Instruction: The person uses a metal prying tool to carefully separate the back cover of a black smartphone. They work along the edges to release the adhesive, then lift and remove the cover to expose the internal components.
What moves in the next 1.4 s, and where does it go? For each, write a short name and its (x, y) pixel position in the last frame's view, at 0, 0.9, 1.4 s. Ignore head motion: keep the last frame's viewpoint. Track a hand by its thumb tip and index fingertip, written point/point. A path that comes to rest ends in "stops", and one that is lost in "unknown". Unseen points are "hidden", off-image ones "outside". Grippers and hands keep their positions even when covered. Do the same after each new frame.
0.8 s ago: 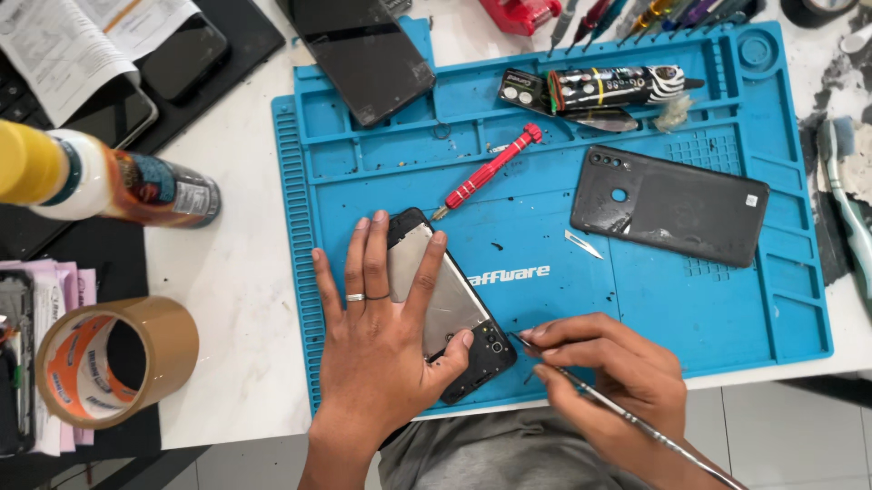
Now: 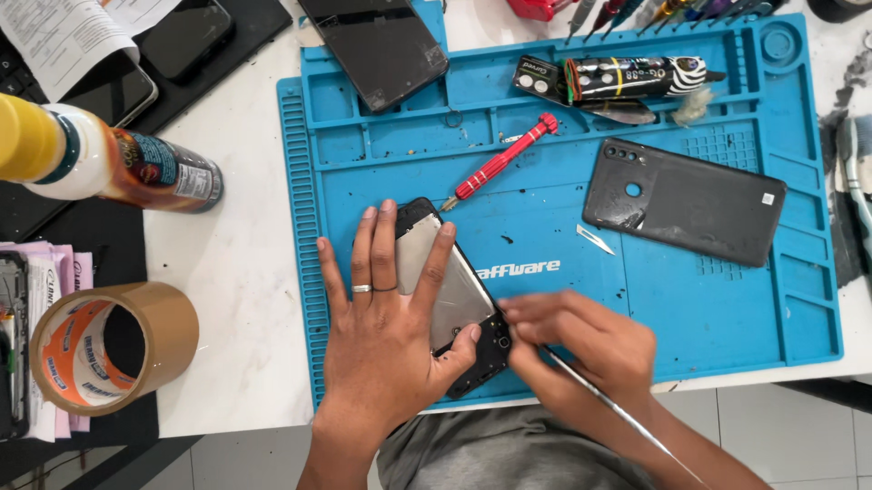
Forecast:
thin metal prying tool: (617, 410) (604, 426) (615, 426)
right hand: (513, 326)/(524, 345) (524, 354)/(543, 375) (526, 350)/(540, 356)

